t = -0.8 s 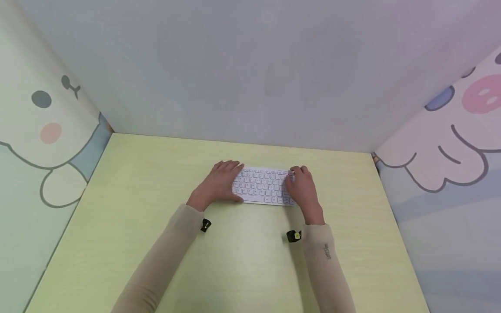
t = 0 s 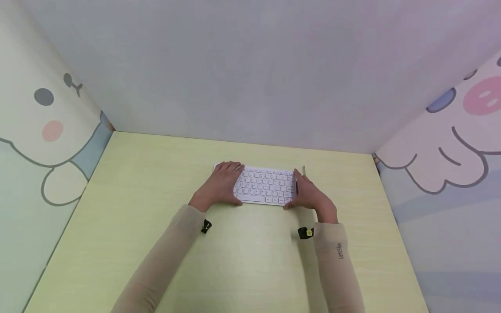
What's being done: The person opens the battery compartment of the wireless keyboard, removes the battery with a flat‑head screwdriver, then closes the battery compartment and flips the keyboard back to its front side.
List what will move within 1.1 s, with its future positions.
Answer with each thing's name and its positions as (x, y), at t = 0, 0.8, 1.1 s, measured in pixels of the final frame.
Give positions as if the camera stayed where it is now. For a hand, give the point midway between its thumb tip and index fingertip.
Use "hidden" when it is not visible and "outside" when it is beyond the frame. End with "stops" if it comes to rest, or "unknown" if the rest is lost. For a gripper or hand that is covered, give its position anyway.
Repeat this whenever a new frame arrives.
white wireless keyboard: (256, 185) (260, 173) (262, 167)
left hand: (242, 186) (242, 176) (243, 172)
right hand: (291, 189) (294, 171) (295, 163)

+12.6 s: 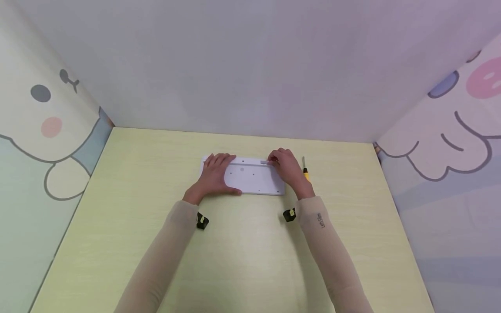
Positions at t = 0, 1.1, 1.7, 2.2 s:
small white battery cover: (266, 161) (275, 160) (290, 160) (299, 161)
right hand: (270, 162) (279, 161) (293, 162) (303, 163)

